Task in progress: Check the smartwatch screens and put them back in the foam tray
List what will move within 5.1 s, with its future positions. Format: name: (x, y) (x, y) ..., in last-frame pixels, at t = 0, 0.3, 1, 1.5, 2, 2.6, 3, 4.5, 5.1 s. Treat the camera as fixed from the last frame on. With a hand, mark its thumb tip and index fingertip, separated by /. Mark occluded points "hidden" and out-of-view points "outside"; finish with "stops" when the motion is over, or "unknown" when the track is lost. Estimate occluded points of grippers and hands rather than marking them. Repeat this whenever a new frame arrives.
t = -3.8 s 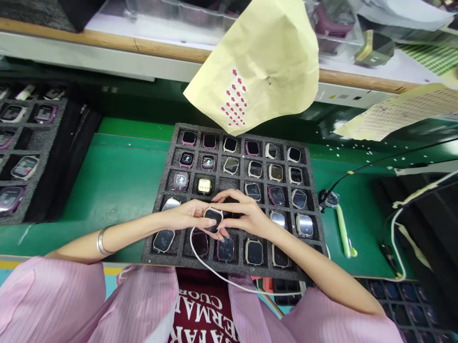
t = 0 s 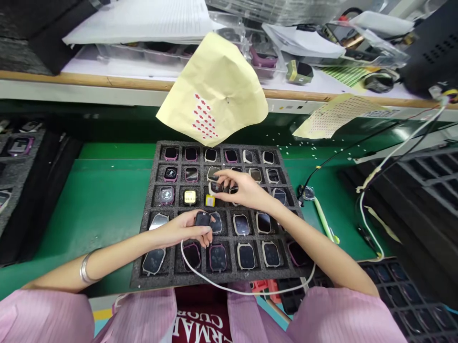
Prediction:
gold smartwatch with yellow tag: (213, 191) (211, 196) (207, 200) stops
gold smartwatch: hidden hidden (236, 198) (216, 219) (210, 216) (212, 219) (212, 219) (233, 202) (233, 202)
purple smartwatch: (255, 197) (255, 197) (255, 197) (255, 197) (255, 197) (255, 197) (255, 197) (243, 224) (234, 231)
black charger with white cable: (203, 220) (203, 221) (220, 221) (209, 219) (207, 219) (209, 220) (210, 221) (232, 222) (228, 229)
left hand: (212, 227)/(215, 221) (211, 227)/(215, 222) (225, 237)/(232, 222) (217, 240)/(224, 217) (220, 224)/(220, 217) (221, 226)/(223, 218) (222, 225)/(224, 219) (247, 248)/(246, 225) (242, 238)/(239, 229)
right hand: (215, 194)/(213, 175) (215, 204)/(209, 189) (234, 207)/(230, 195) (219, 227)/(214, 208) (208, 227)/(207, 206) (212, 233)/(207, 207) (211, 232)/(207, 210) (243, 235)/(240, 213) (228, 241)/(228, 220)

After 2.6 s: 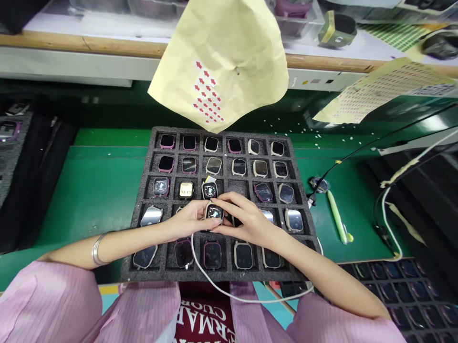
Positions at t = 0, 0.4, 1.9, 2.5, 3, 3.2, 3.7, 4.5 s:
gold smartwatch: (215, 213) (215, 214) (238, 194) stops
purple smartwatch: (263, 192) (263, 192) (252, 223) (242, 228) (247, 227) stops
black charger with white cable: (212, 215) (212, 216) (237, 218) (232, 225) (238, 226) stops
left hand: (224, 222)/(227, 213) (226, 221)/(228, 215) (253, 247)/(252, 222) (248, 235)/(244, 224) (256, 235)/(250, 227) stops
right hand: (214, 228)/(210, 201) (213, 228)/(210, 204) (249, 232)/(247, 209) (232, 238)/(232, 215) (238, 241)/(237, 212) stops

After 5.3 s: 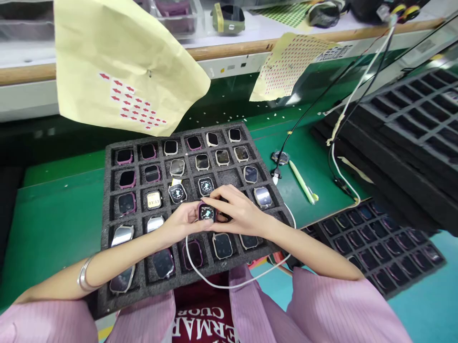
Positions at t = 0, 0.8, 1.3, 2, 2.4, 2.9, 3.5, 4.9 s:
purple smartwatch: (207, 212) (206, 210) (208, 223) (207, 207) (207, 209) (212, 205) (205, 208) (231, 180)
black charger with white cable: (204, 214) (204, 212) (205, 224) (203, 209) (204, 211) (207, 210) (202, 211) (209, 210)
left hand: (217, 222)/(220, 213) (216, 219)/(207, 224) (211, 231)/(217, 234) (209, 209)/(217, 223) (217, 220)/(212, 219) (208, 202)/(204, 222) (214, 217)/(212, 216) (217, 222)/(217, 221)
right hand: (208, 225)/(203, 200) (208, 227)/(202, 199) (218, 228)/(205, 207) (214, 214)/(203, 195) (208, 224)/(200, 199) (210, 217)/(207, 194) (208, 216)/(200, 197) (234, 185)/(230, 169)

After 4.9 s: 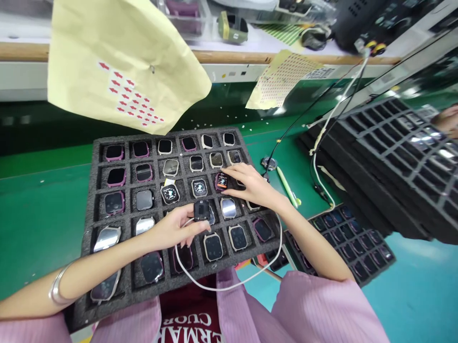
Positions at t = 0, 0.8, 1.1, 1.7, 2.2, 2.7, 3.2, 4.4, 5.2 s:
gold smartwatch: hidden (209, 213) (203, 213) (196, 204) (191, 196) (194, 202) (223, 195) (242, 172) (242, 172)
gold smartwatch: (253, 204) (253, 204) (253, 204) (253, 204) (253, 204) (253, 204) hidden (203, 216) (201, 222)
black charger with white cable: (202, 211) (200, 215) (197, 215) (192, 207) (187, 198) (190, 206) (205, 212) (199, 219) (198, 224)
left hand: (210, 223)/(209, 221) (212, 239)/(215, 220) (213, 223)/(210, 219) (203, 211)/(200, 212) (197, 199)/(194, 201) (201, 210)/(196, 210) (218, 222)/(214, 220) (213, 228)/(204, 226) (210, 228)/(206, 227)
right hand: (226, 186)/(223, 170) (207, 224)/(204, 202) (200, 224)/(197, 204) (191, 216)/(189, 194) (187, 206)/(185, 182) (191, 213)/(189, 190) (225, 207)/(220, 182) (198, 227)/(197, 207) (199, 235)/(199, 212)

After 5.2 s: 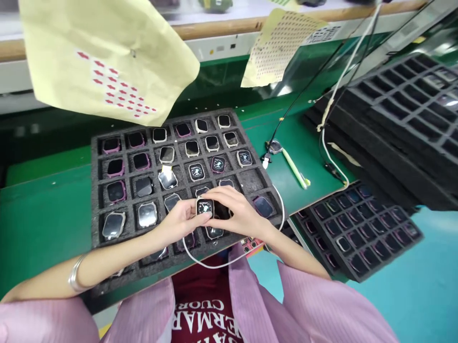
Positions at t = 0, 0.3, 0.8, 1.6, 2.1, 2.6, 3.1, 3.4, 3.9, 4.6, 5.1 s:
gold smartwatch: (205, 209) (205, 210) (205, 210) (233, 192) (250, 181) (250, 181) (249, 181) (251, 179) (245, 177) stops
gold smartwatch: (226, 185) (226, 185) (226, 185) (228, 190) (206, 210) (203, 206) (204, 208) (205, 208) (210, 212) (223, 179) (221, 182)
black charger with white cable: (202, 212) (202, 213) (202, 213) (209, 211) (201, 212) (200, 210) (202, 210) (203, 211) (203, 213) (179, 212) (180, 213)
left hand: (213, 214)/(211, 214) (213, 214)/(210, 216) (214, 215)/(211, 216) (219, 225)/(220, 215) (217, 223)/(214, 215) (217, 217)/(212, 213) (214, 214)/(214, 218) (213, 215)/(214, 219) (219, 232)/(219, 217) (187, 225)/(190, 221) (186, 231)/(190, 219)
right hand: (203, 222)/(201, 199) (203, 222)/(201, 198) (204, 221)/(201, 200) (230, 199)/(225, 183) (211, 220)/(201, 202) (204, 217)/(198, 199) (236, 193)/(232, 173) (244, 188)/(243, 172) (207, 224)/(202, 199) (220, 190)/(217, 171) (207, 203)/(200, 191)

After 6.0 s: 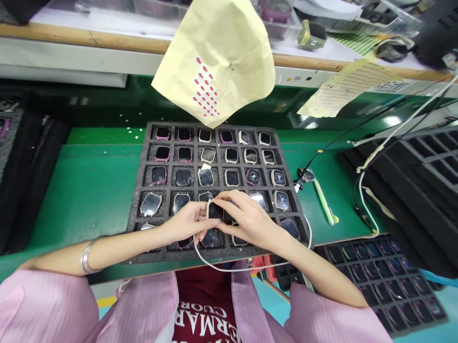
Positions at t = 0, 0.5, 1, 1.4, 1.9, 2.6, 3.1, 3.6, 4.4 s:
gold smartwatch: (215, 211) (214, 209) (215, 197) (234, 195) (232, 194) (227, 193) (229, 196) (228, 195) hidden
gold smartwatch: (205, 197) (205, 197) (205, 197) (205, 197) (208, 195) (192, 212) (193, 212) (194, 214) hidden
black charger with white cable: (212, 212) (211, 211) (212, 199) (206, 202) (197, 211) (190, 214) (191, 215) (191, 216) (181, 219)
left hand: (225, 221)/(218, 219) (223, 217)/(218, 215) (224, 204)/(217, 205) (216, 219)/(215, 213) (201, 231)/(206, 218) (200, 219)/(193, 220) (200, 220)/(200, 223) (202, 222)/(199, 223) (186, 239)/(190, 229)
right hand: (215, 219)/(211, 203) (214, 218)/(211, 200) (214, 207)/(213, 188) (233, 204)/(233, 188) (214, 203)/(207, 189) (194, 222)/(189, 204) (229, 200)/(227, 200) (193, 228)/(188, 206) (185, 205)/(180, 189)

